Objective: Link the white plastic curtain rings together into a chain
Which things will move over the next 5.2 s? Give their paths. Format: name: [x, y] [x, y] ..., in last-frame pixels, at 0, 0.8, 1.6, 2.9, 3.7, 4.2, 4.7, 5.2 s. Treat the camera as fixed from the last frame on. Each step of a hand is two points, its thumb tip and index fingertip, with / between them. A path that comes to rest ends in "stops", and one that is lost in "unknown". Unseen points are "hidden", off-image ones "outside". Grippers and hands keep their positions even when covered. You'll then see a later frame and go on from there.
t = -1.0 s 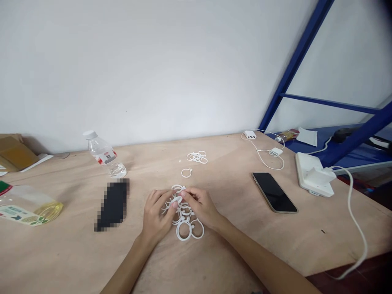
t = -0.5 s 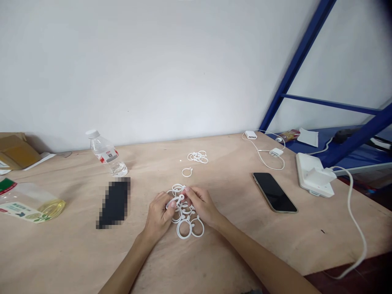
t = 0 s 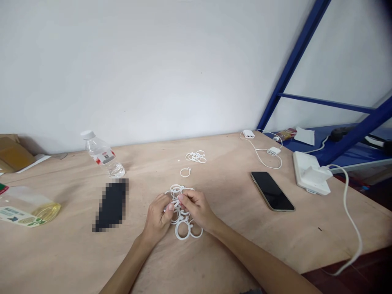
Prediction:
white plastic curtain ring: [185, 172] [181, 174] [176, 193] hidden hidden hidden hidden hidden
white plastic curtain ring: hidden hidden hidden [202, 161] [177, 190] [181, 194] [179, 200] [177, 203]
left hand: [173, 201]/[174, 212] [179, 203]/[180, 191] [174, 197]/[182, 190] [179, 203]/[179, 191] [176, 198]/[181, 190] [178, 202]/[178, 190] [180, 205]/[179, 195] [172, 197]/[176, 213]
right hand: [179, 195]/[183, 208] [185, 179]/[181, 180] [182, 197]/[177, 194] [202, 166]/[201, 161] [180, 198]/[176, 201] [187, 189]/[184, 196] [184, 192]/[189, 205] [182, 195]/[187, 209]

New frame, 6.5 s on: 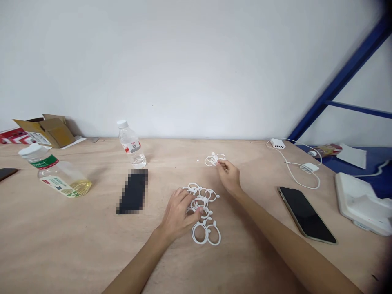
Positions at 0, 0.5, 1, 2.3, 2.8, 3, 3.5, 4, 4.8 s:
white plastic curtain ring: [215, 159] [199, 194] [202, 197] hidden hidden hidden hidden hidden hidden
white plastic curtain ring: hidden [212, 162] [212, 162] [203, 165] [202, 190] [208, 192] [200, 196] hidden hidden
white plastic curtain ring: hidden hidden hidden hidden [216, 163] [216, 163] [216, 163] [212, 163] [202, 195]
left hand: [200, 205]/[200, 202] [199, 201]/[198, 189] [202, 202]/[204, 196] [195, 199]/[195, 184] [197, 200]/[196, 185] [196, 195]/[196, 186] [200, 198]/[199, 190] [199, 203]/[198, 191] [197, 196]/[199, 203]
right hand: [218, 163]/[216, 163] [201, 202]/[197, 206] [210, 191]/[204, 192] [209, 173]/[205, 174] [205, 199]/[198, 201] [212, 189]/[207, 185] [206, 190]/[205, 197] [215, 168]/[212, 166] [204, 206]/[200, 209]

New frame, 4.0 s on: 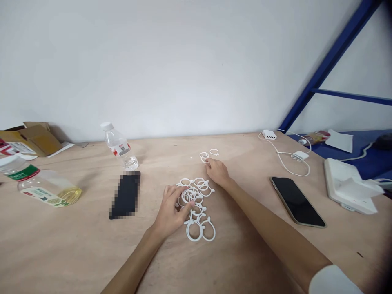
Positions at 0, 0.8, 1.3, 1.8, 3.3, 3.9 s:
white plastic curtain ring: [205, 159] [193, 193] [193, 197] [195, 193] hidden hidden
white plastic curtain ring: [204, 155] [204, 155] [204, 155] [204, 155] [197, 163] [185, 199]
left hand: [192, 201]/[191, 189] [188, 194]/[191, 201] [187, 196]/[185, 211] [191, 195]/[196, 194] [192, 201]/[191, 188] [190, 200]/[187, 202]
right hand: [208, 164]/[205, 162] [196, 204]/[192, 207] [199, 195]/[194, 193] [201, 188]/[199, 196] [202, 165]/[202, 167] [192, 196]/[190, 195]

